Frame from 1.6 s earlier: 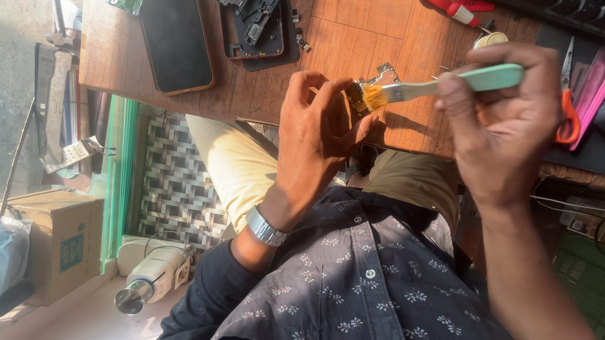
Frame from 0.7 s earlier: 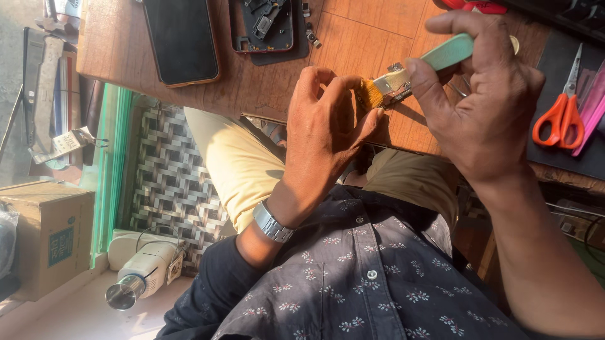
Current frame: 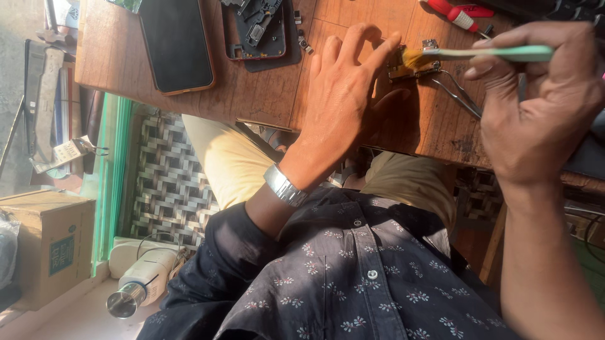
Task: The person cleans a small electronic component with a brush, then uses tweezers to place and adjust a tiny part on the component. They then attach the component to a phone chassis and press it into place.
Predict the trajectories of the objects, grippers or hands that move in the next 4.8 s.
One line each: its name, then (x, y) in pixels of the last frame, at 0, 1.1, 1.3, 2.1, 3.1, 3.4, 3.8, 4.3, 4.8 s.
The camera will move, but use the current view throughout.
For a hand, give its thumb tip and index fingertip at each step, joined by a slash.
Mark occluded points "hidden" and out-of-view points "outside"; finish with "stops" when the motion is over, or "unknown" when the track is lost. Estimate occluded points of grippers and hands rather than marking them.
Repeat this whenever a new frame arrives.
brush with green handle and yellow bristles: (477, 55) outside outside outside outside outside outside outside hidden
small phone circuit board with copper shield: (413, 62) (395, 77) (387, 85) (387, 89) (387, 86) stops
curved metal tweezers: (459, 97) (459, 97) (459, 97) (459, 97) (529, 86) (492, 70) (479, 70) stops
left hand: (399, 84)/(398, 31) (371, 110)/(378, 61) (364, 108)/(365, 70) (368, 111)/(365, 74) (376, 117)/(366, 73) (393, 104)/(382, 65) (387, 104)/(383, 73) stops
right hand: (487, 57)/(501, 58) outside outside (528, 123)/(556, 109) (489, 95)/(484, 86) (444, 83)/(449, 72) (435, 73)/(448, 75) stops

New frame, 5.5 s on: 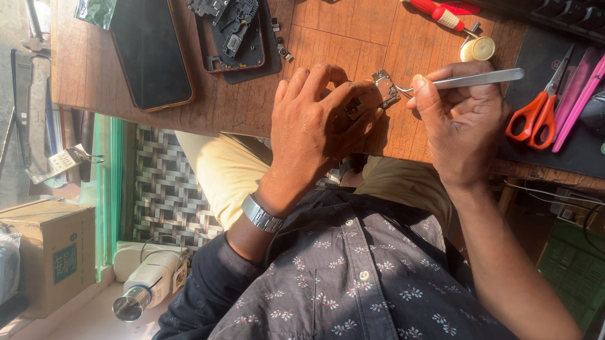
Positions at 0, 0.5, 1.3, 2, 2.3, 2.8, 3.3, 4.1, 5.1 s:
curved metal tweezers: (459, 81) (457, 81) (467, 90) (458, 91) (457, 90) (475, 84) (465, 103) (471, 102) (425, 130)
left hand: (374, 114)/(368, 84) (373, 115)/(367, 85) (371, 114)/(372, 84) (372, 113)/(372, 85) (371, 112)/(372, 83) (371, 116)/(372, 84) (355, 126)/(344, 79) (343, 121)/(345, 85) (335, 123)/(347, 85)
right hand: (420, 81)/(432, 87) (418, 82)/(429, 86) (424, 92)/(444, 86) (416, 93)/(433, 93) (415, 92)/(433, 95) (431, 85)/(448, 80) (421, 103)/(439, 104) (427, 102)/(444, 93) (394, 125)/(406, 117)

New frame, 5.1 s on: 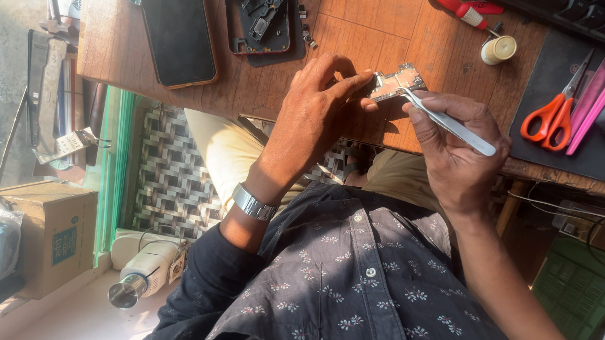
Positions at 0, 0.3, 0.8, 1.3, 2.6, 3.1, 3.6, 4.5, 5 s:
curved metal tweezers: (446, 122) (445, 129) (440, 124) (442, 122) (444, 123) (441, 124) (440, 125) (463, 120) (463, 110)
left hand: (355, 110)/(372, 71) (358, 112)/(371, 73) (364, 113)/(373, 75) (360, 113)/(373, 75) (364, 116)/(374, 78) (363, 114)/(373, 79) (362, 114)/(374, 79) (376, 118)/(366, 90) (388, 127)/(362, 101)
right hand: (416, 113)/(429, 106) (414, 116)/(434, 111) (406, 116)/(424, 112) (409, 116)/(424, 110) (411, 117)/(427, 111) (409, 117)/(424, 113) (408, 117)/(424, 111) (424, 114)/(443, 103) (421, 113)/(432, 110)

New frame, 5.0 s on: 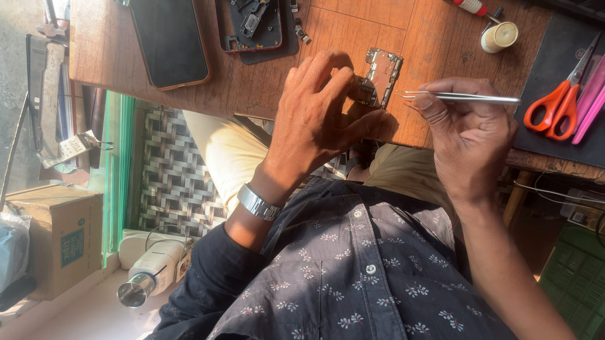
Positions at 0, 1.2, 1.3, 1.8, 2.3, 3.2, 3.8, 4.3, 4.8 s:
curved metal tweezers: (462, 96) (449, 93) stops
left hand: (384, 116)/(357, 89) (374, 113)/(377, 72) stops
right hand: (419, 101)/(430, 97) (412, 94)/(419, 95) (415, 94)/(423, 94) (414, 92)/(420, 92) (414, 91)/(421, 92) (413, 94)/(420, 96) (415, 93)/(422, 92) stops

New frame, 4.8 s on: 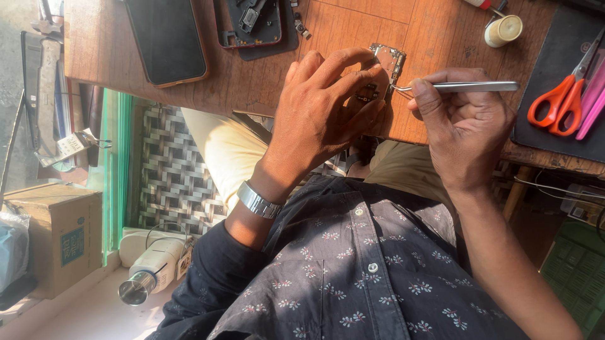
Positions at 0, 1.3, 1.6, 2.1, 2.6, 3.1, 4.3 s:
small phone circuit board with copper shield: (382, 75) (380, 84) (380, 85) (380, 85) (380, 85) (377, 89) (374, 102)
curved metal tweezers: (455, 87) (471, 64) (461, 67) (462, 68) (461, 69) (451, 75) (441, 72)
left hand: (375, 113)/(379, 71) (385, 115)/(366, 81) (380, 117)/(365, 79) (379, 118)/(367, 79) (382, 117)/(368, 79) (378, 121)/(366, 90) (380, 133)/(380, 90)
right hand: (417, 84)/(425, 86) (431, 65)/(441, 62) (424, 67)/(431, 65) (426, 69)/(434, 66) (425, 68)/(432, 68) (417, 73)/(422, 72) (410, 75)/(415, 71)

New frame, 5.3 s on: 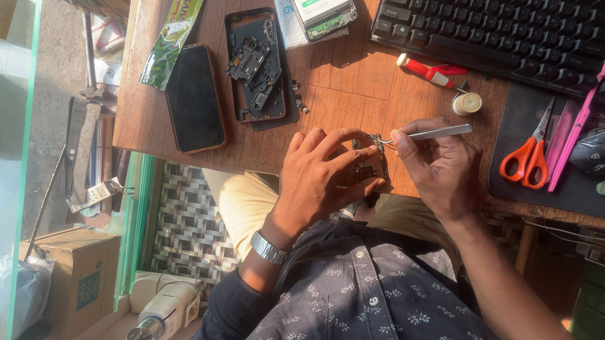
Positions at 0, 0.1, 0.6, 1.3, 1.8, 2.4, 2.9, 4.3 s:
curved metal tweezers: (425, 135) (426, 135) (423, 133) (427, 132) (449, 135) (434, 132) (430, 131) (459, 131)
left hand: (378, 183)/(375, 151) (376, 183)/(374, 151) (377, 185)/(378, 151) (379, 184)/(377, 153) (368, 170)/(338, 130) (380, 173)/(359, 135) (381, 175)/(359, 135) (384, 183)/(348, 117)
right hand: (398, 136)/(403, 135) (398, 138)/(404, 135) (395, 135)/(400, 133) (398, 135)/(402, 131) (419, 141)/(430, 128) (403, 138)/(408, 132) (399, 135)/(406, 131) (423, 128)/(432, 129)

